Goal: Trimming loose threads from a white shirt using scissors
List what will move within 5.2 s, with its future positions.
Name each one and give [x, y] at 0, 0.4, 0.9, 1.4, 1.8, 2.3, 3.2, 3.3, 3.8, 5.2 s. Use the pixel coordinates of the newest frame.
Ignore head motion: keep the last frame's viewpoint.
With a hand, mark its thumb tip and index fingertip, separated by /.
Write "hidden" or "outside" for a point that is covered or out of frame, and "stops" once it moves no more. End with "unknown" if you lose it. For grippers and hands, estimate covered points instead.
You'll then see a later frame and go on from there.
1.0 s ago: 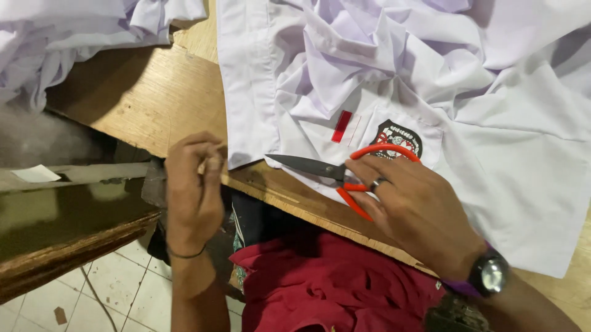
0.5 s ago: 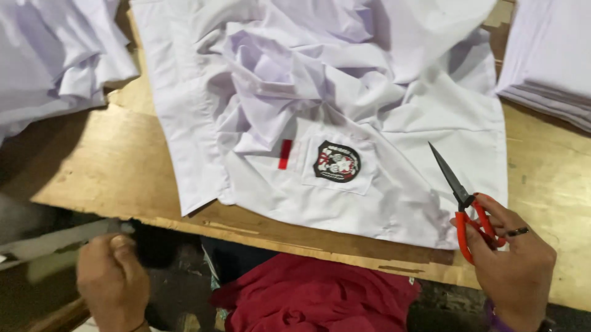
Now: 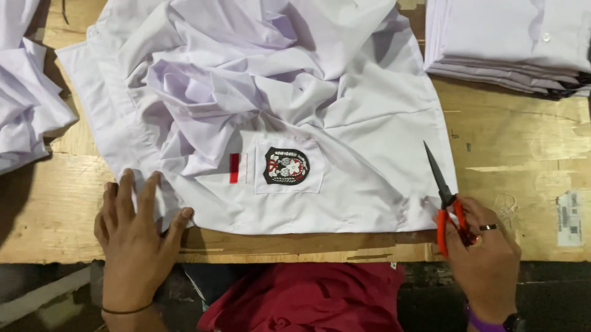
red-handled scissors: [449, 201] [469, 201] [487, 169] [492, 181] stops
white shirt with pocket badge: [277, 120] [258, 119] [264, 121] [252, 119] [240, 120] [230, 129] [245, 129] [244, 127] [240, 137] hidden
left hand: [180, 212]/[145, 174] [126, 193]/[74, 152] [169, 120]/[150, 67] [150, 69]/[112, 55] [192, 163]/[166, 162] [170, 219]/[189, 210] [106, 172]/[99, 148] [104, 161]/[79, 150] [60, 203]/[64, 198] unknown
right hand: [444, 221]/[460, 198] [461, 222]/[482, 194] [493, 184]/[506, 167] [387, 159]/[392, 127] [231, 155]/[202, 86] [260, 175]/[249, 166] [329, 165]/[335, 136] [337, 160]/[343, 137] [406, 151]/[404, 144] unknown

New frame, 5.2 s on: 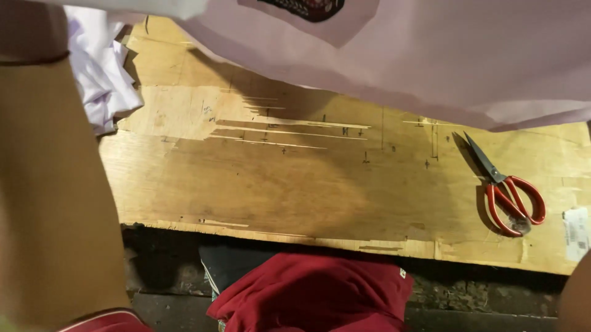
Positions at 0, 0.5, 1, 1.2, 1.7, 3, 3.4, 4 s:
white shirt with pocket badge: hidden hidden [319, 127] [289, 153] [284, 161] [312, 128] [311, 127] [299, 129]

